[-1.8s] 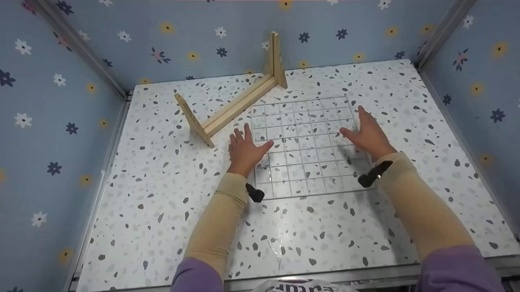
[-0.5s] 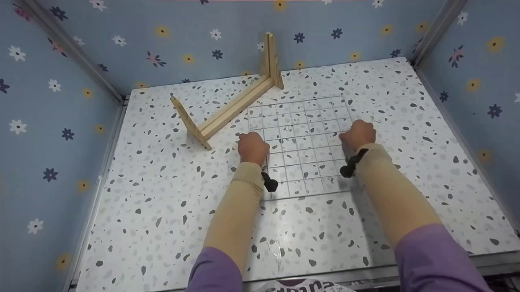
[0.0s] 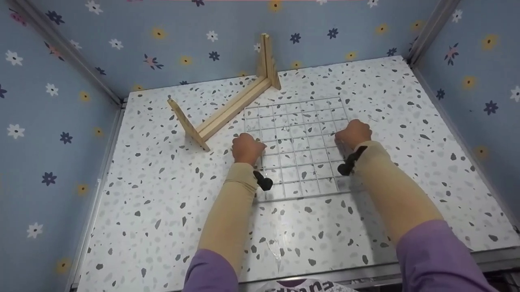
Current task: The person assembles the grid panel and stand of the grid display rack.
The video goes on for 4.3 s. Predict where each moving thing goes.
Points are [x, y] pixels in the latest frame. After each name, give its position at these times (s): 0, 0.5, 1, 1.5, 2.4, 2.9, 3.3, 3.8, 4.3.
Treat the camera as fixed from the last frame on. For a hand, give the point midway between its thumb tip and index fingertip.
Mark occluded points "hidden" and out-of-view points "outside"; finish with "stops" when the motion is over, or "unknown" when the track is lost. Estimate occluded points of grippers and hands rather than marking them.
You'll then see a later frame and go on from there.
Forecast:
white wire grid panel: [298, 148] [298, 143] [299, 135] [297, 128] [299, 116] [299, 107] [301, 102] [302, 97] [301, 94]
left hand: [253, 142] [253, 139] [248, 127] [241, 118] [238, 100] [236, 93] [235, 88] [234, 84] [233, 82]
right hand: [336, 135] [335, 129] [338, 122] [339, 111] [346, 89] [350, 79] [349, 75] [350, 70] [350, 68]

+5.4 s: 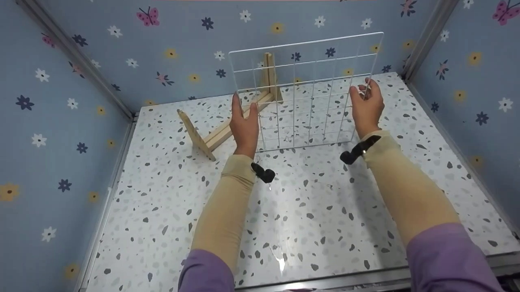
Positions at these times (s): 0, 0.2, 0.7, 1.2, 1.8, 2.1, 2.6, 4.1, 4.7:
right hand: [353, 78] [351, 79] [348, 81] [349, 82] [349, 82] [351, 82] [352, 85] [302, 98] [295, 99]

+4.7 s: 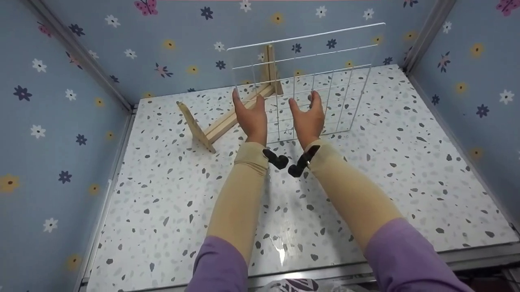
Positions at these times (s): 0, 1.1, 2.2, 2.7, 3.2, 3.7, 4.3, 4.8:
white wire grid panel: [305, 91] [306, 91] [306, 91] [311, 86] [326, 80] [337, 75] [342, 75] [344, 79]
left hand: [241, 88] [242, 88] [246, 89] [238, 83] [201, 76] [167, 87] [171, 101] [175, 102]
right hand: [296, 91] [295, 87] [296, 87] [303, 83] [316, 75] [327, 70] [331, 70] [333, 74]

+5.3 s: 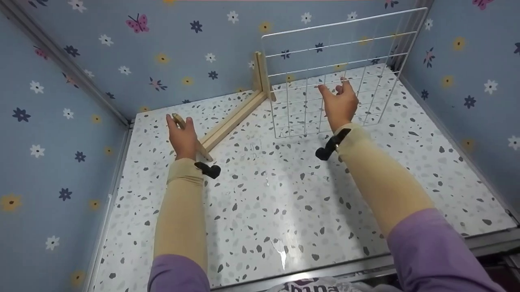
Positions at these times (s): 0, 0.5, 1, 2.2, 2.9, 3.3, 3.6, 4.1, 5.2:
white wire grid panel: [336, 80] [339, 80] [343, 80] [346, 76] [347, 76] [344, 76] [341, 76] [338, 74] [339, 57]
wooden rack stand: [233, 122] [233, 121] [234, 121] [239, 125] [242, 126] [244, 128] [245, 128] [248, 131] [259, 131]
left hand: [171, 112] [170, 111] [172, 112] [175, 113] [177, 114] [178, 115] [178, 114] [181, 114] [193, 112]
right hand: [325, 77] [327, 77] [331, 77] [336, 73] [336, 74] [333, 73] [331, 72] [327, 69] [328, 52]

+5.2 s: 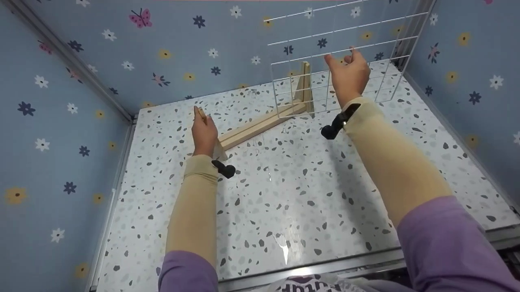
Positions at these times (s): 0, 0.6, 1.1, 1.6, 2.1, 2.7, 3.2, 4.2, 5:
white wire grid panel: [343, 51] [343, 44] [341, 39] [340, 31] [338, 24] [339, 15] [341, 9] [335, 6] [315, 11]
wooden rack stand: [262, 126] [267, 126] [273, 127] [277, 129] [280, 131] [283, 132] [283, 132] stops
left hand: [196, 107] [202, 106] [207, 106] [211, 105] [213, 104] [215, 103] unknown
right hand: [332, 46] [332, 40] [331, 34] [331, 27] [330, 19] [331, 11] [332, 5] [327, 4] [308, 9]

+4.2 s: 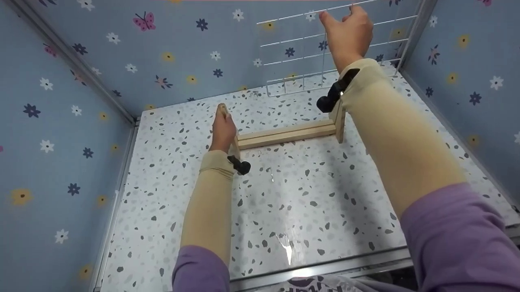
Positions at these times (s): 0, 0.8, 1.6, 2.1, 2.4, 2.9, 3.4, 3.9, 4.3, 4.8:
white wire grid panel: [337, 8] [318, 14] [305, 17] [297, 19] [293, 18] [289, 19] [283, 23] stops
right hand: [329, 6] [311, 12] [296, 15] [290, 15] [286, 14] [281, 17] [276, 20] [274, 21] stops

